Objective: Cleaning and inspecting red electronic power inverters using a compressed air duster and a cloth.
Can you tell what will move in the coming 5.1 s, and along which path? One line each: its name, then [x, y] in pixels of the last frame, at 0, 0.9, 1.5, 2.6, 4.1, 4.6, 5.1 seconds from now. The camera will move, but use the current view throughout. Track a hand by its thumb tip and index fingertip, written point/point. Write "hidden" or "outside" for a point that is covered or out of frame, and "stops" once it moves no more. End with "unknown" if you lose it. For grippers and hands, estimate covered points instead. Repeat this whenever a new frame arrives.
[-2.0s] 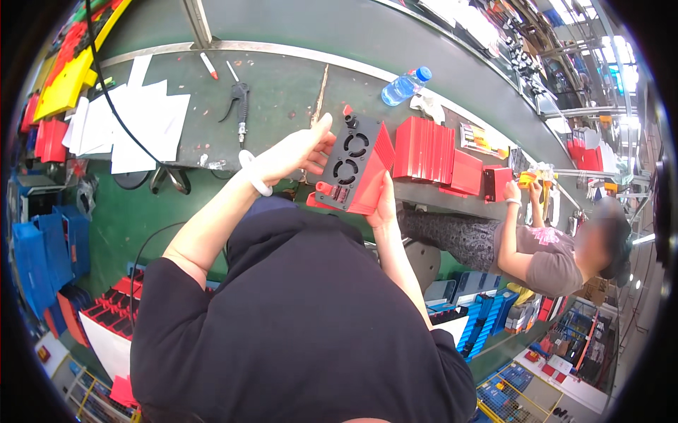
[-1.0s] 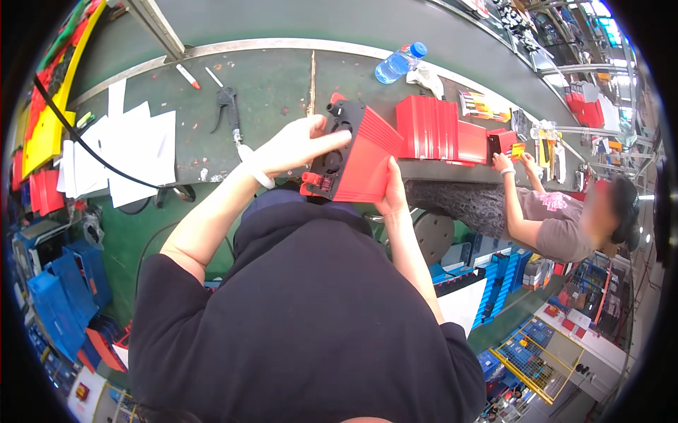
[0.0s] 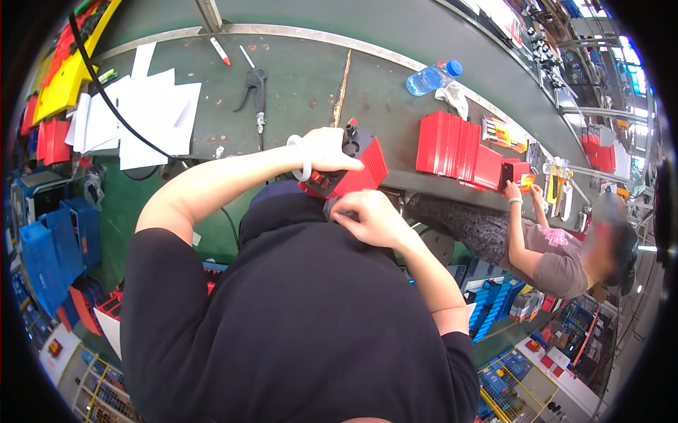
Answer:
red power inverter: [350, 166] [359, 145] [359, 126] [428, 158] [420, 136] stops
red power inverter: hidden hidden hidden hidden hidden [176, 412] [163, 388]
dark gray cloth: [337, 209] [364, 128] [397, 181] [418, 186] [389, 188] hidden hidden
left hand: [358, 168]/[335, 148] [358, 154]/[338, 120] [312, 115]/[308, 108] [346, 146]/[358, 126] [375, 99]/[396, 81] [395, 178]/[385, 175] [341, 272]/[341, 265]
right hand: [341, 211]/[341, 210] [376, 153]/[367, 134] [394, 181]/[396, 184] [400, 187]/[412, 164] [381, 183]/[403, 183] [291, 359]/[291, 358] [151, 381]/[149, 366]

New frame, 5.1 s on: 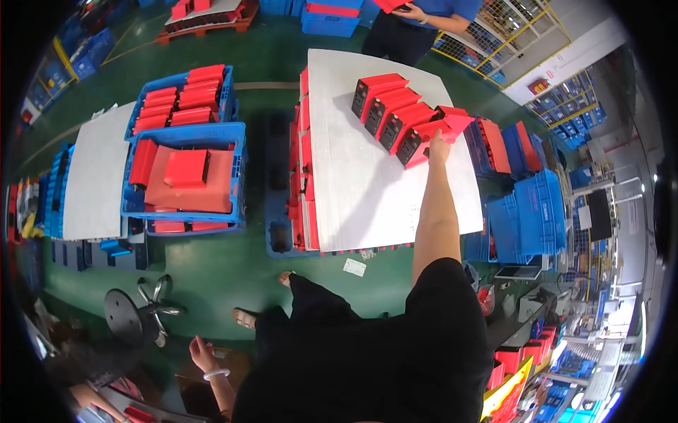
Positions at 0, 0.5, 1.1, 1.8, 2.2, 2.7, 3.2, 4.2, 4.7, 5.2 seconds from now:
red power inverter: [423, 144] [428, 146] outside outside outside [355, 395] [361, 384] [368, 369] stops
black air duster gun: outside outside outside outside outside [286, 388] [302, 384] [300, 388] [308, 381] [301, 376]
left hand: [194, 336]/[197, 337] [244, 338]/[239, 339] [300, 385]/[254, 390] [369, 406]/[372, 413] [347, 389]/[357, 399] [342, 339]/[352, 347] [344, 331]/[355, 339] [370, 336]/[363, 329] [370, 331]/[360, 321] [369, 333]/[358, 324]
right hand: [435, 128]/[431, 145] [446, 142]/[446, 141] [249, 369]/[245, 369] outside outside [266, 366]/[258, 361] [284, 365]/[276, 363] [281, 367]/[276, 368] [289, 361]/[285, 363] [277, 360]/[276, 361]

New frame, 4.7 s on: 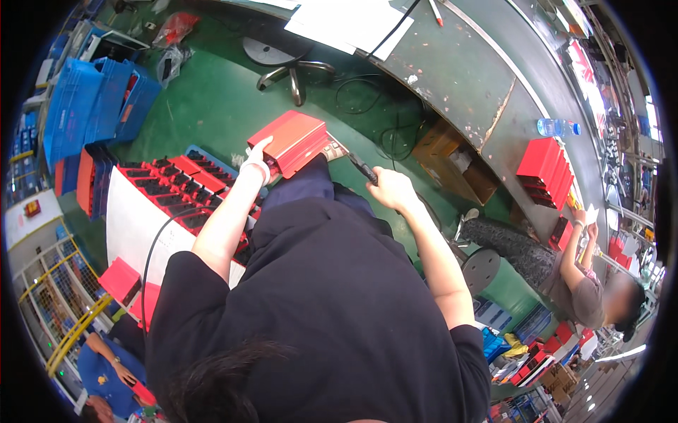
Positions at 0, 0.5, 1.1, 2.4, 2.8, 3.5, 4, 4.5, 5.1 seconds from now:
red power inverter: [289, 144] [293, 141] [291, 141] [286, 145] [292, 148] [292, 122] [358, 102] [377, 116] [404, 110]
dark gray cloth: hidden hidden hidden hidden hidden hidden [419, 85] [396, 83] [433, 111]
black air duster gun: [366, 170] [367, 180] [347, 180] [340, 163] [343, 157] [474, 85] [471, 61] stops
left hand: [272, 134]/[276, 145] [275, 133]/[280, 145] [271, 136]/[275, 149] [281, 153]/[271, 143] [285, 160]/[271, 146] [278, 137]/[274, 121] [332, 118]/[329, 93] [368, 127]/[373, 100] [377, 119]/[388, 91]
right hand: [365, 192]/[372, 187] [374, 201]/[378, 194] [357, 198]/[361, 189] [351, 179]/[356, 179] [347, 180]/[349, 179] [474, 88]/[469, 97] [426, 92]/[432, 81] [406, 91]/[408, 84] [437, 123]/[438, 112]

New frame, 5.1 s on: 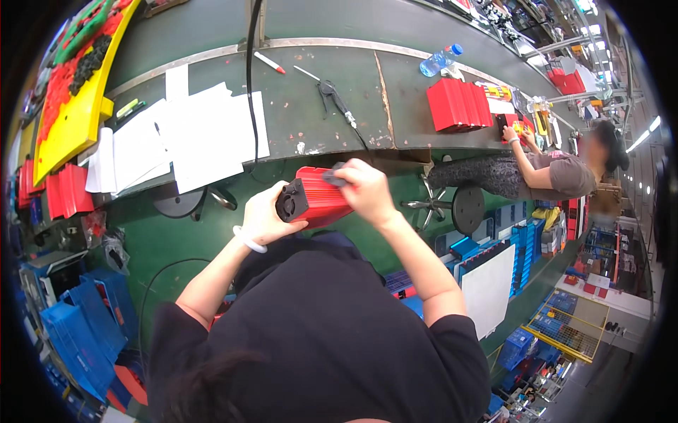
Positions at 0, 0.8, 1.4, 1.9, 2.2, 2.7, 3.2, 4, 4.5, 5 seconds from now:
red power inverter: [316, 197] [334, 171] [343, 178] [342, 154] [345, 154] [349, 130] [356, 123] [352, 123] [351, 135] [355, 122]
dark gray cloth: [336, 176] [390, 154] [339, 166] [416, 182] [406, 169] [320, 222] [339, 194] [347, 168] [407, 141] [365, 198]
left hand: [304, 222]/[293, 192] [309, 201]/[303, 169] [334, 196]/[330, 167] [316, 149]/[325, 152] [321, 148]/[332, 152] [324, 120]/[336, 129] [332, 113]/[345, 120] [324, 117]/[343, 129] [329, 127]/[342, 139] [326, 117]/[340, 122]
right hand: [346, 181]/[340, 174] [393, 160]/[395, 149] [352, 170]/[353, 161] [421, 176]/[428, 172] [403, 170]/[410, 167] [336, 221]/[333, 217] [347, 222]/[341, 216] [353, 181]/[354, 173] [404, 147]/[410, 137] [379, 191]/[375, 183]

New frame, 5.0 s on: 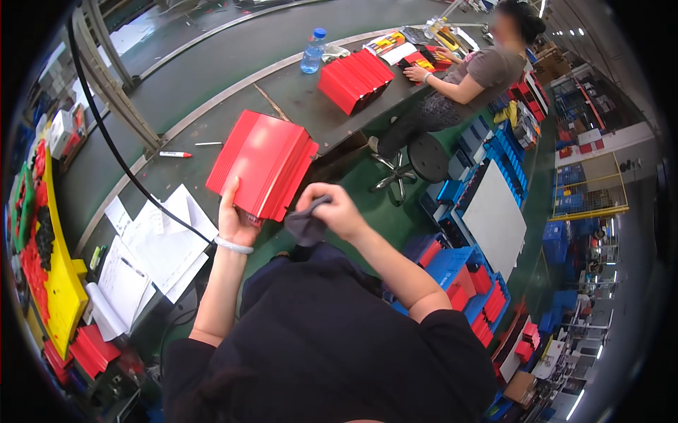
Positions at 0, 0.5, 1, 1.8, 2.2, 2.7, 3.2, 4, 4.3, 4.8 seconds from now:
red power inverter: [262, 165] [274, 162] [302, 126] [308, 130] [307, 134] [301, 133] [277, 153] [282, 149] [296, 131] [315, 134]
dark gray cloth: [306, 224] [340, 156] [359, 121] hidden hidden hidden [341, 131] [343, 126] [342, 141] [342, 162]
left hand: [235, 179]/[252, 173] [248, 186]/[259, 168] [282, 160]/[271, 131] [281, 110]/[290, 128] [267, 105]/[294, 129] [272, 128]/[271, 136] [242, 159]/[256, 155] [245, 151]/[260, 146] [261, 116]/[271, 125] [276, 99]/[298, 128]
right hand: [314, 211]/[305, 207] [334, 145]/[322, 145] [355, 145]/[347, 114] [340, 138]/[324, 137] [336, 138]/[309, 152] [330, 129]/[316, 130] [339, 98]/[316, 130] [343, 106]/[322, 124] [328, 133]/[322, 135] [344, 135]/[319, 148]

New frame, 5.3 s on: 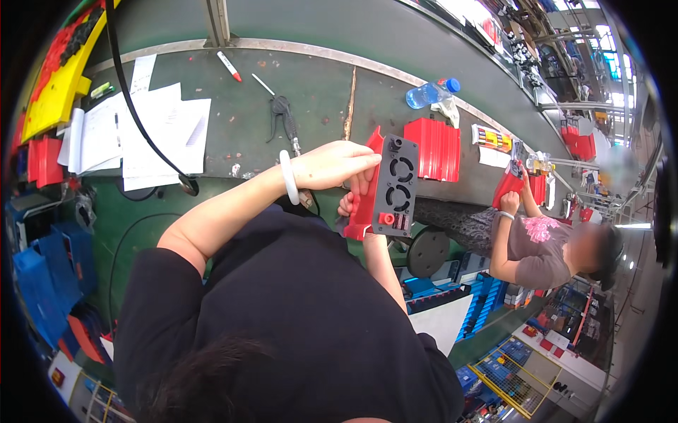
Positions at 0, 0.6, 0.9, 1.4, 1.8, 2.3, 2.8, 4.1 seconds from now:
red power inverter: [383, 186] [375, 194] [389, 182] [393, 178] [393, 172] [375, 169] [380, 155] [401, 140]
dark gray cloth: [343, 222] [345, 222] [346, 222] [342, 230] [347, 225] hidden hidden [345, 285]
left hand: [378, 158]/[368, 180] [373, 152]/[357, 180] [380, 159]/[370, 174] [390, 143]/[383, 164] [391, 125]/[376, 152] [385, 133]/[357, 135] [355, 139]/[377, 122] [403, 162]/[409, 161]
right hand: [376, 181]/[350, 195] [384, 201]/[360, 188] [370, 183]/[351, 189] [362, 193]/[352, 202] [380, 190]/[358, 190] [391, 192]/[372, 184] [363, 182]/[382, 178] [354, 288]/[351, 278]

